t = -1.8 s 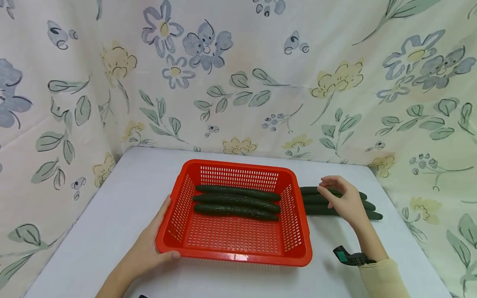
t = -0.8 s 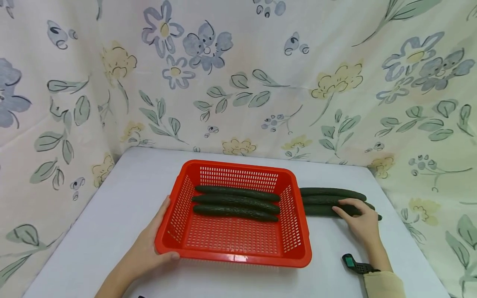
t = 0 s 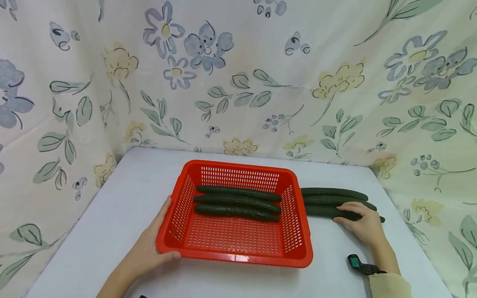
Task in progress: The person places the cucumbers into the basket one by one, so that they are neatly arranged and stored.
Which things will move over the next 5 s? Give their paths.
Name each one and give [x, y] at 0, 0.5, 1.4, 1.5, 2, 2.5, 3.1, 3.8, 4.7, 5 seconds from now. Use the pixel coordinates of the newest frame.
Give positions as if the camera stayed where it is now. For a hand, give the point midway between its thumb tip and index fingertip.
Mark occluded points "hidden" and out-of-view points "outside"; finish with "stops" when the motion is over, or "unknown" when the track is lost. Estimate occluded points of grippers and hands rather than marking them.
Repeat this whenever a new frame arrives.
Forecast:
long dark green cucumber: [342, 213] [343, 214] [343, 215] [344, 215] [344, 214] [346, 211] [353, 201] [353, 192] [316, 170] [306, 166]
right hand: [337, 216] [338, 215] [340, 216] [340, 216] [339, 215] [342, 213] [358, 203] [355, 192] [318, 171] [308, 166]

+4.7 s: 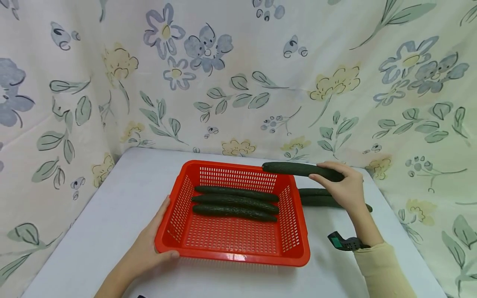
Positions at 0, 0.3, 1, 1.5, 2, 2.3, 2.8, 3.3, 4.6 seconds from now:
long dark green cucumber: [314, 171] [304, 166] [270, 161] [251, 160] [241, 170] [236, 186] [232, 197] [232, 202] [232, 219]
right hand: [315, 171] [305, 167] [270, 162] [251, 161] [238, 171] [231, 187] [228, 199] [229, 203] [235, 222]

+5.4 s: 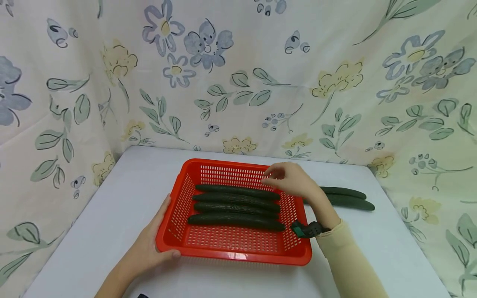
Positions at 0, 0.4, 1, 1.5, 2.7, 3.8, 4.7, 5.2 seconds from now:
long dark green cucumber: [336, 200] [336, 200] [336, 200] [336, 199] [338, 200] [343, 180] [298, 156] [267, 154]
right hand: [263, 181] [307, 169] [335, 195] [334, 201] [329, 201] [333, 179] [288, 156] [259, 155]

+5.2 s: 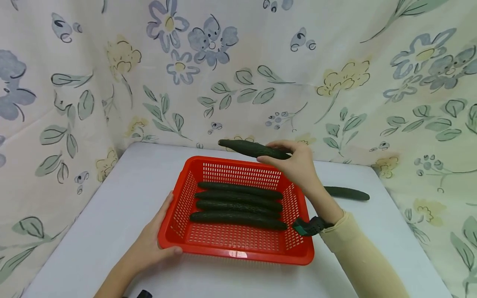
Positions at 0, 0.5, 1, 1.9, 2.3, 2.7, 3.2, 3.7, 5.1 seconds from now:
long dark green cucumber: [271, 153] [249, 165] [244, 192] [238, 212] [238, 218] [238, 221] [237, 228] stops
right hand: [262, 153] [240, 164] [234, 192] [230, 216] [229, 221] [229, 226] [228, 231] [230, 225] [291, 190]

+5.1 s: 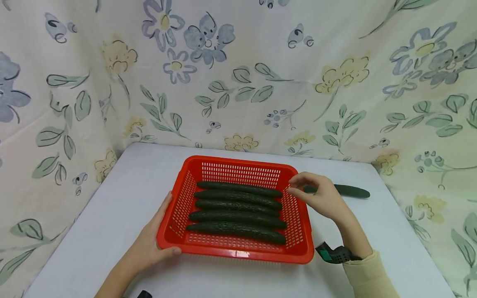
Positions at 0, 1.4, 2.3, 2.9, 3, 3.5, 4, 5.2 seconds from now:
long dark green cucumber: [336, 190] [336, 190] [336, 188] [335, 188] [335, 189] [338, 192] [339, 194] [350, 181]
right hand: [290, 189] [339, 177] [338, 187] [325, 188] [326, 189] [328, 191] [329, 192] [345, 179]

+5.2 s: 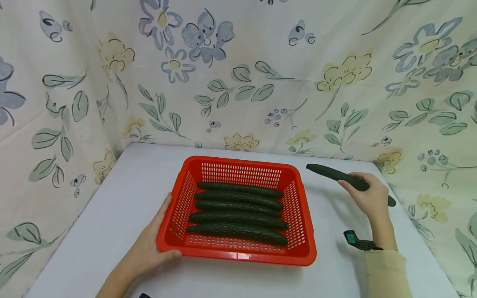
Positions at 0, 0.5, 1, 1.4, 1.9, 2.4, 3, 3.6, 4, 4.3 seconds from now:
long dark green cucumber: [353, 180] [348, 179] [338, 176] [330, 173] [314, 164] [287, 160] [247, 165] [240, 185] [239, 190] [234, 201]
right hand: [347, 179] [342, 176] [332, 175] [323, 174] [307, 165] [280, 161] [240, 167] [233, 187] [233, 194] [229, 209]

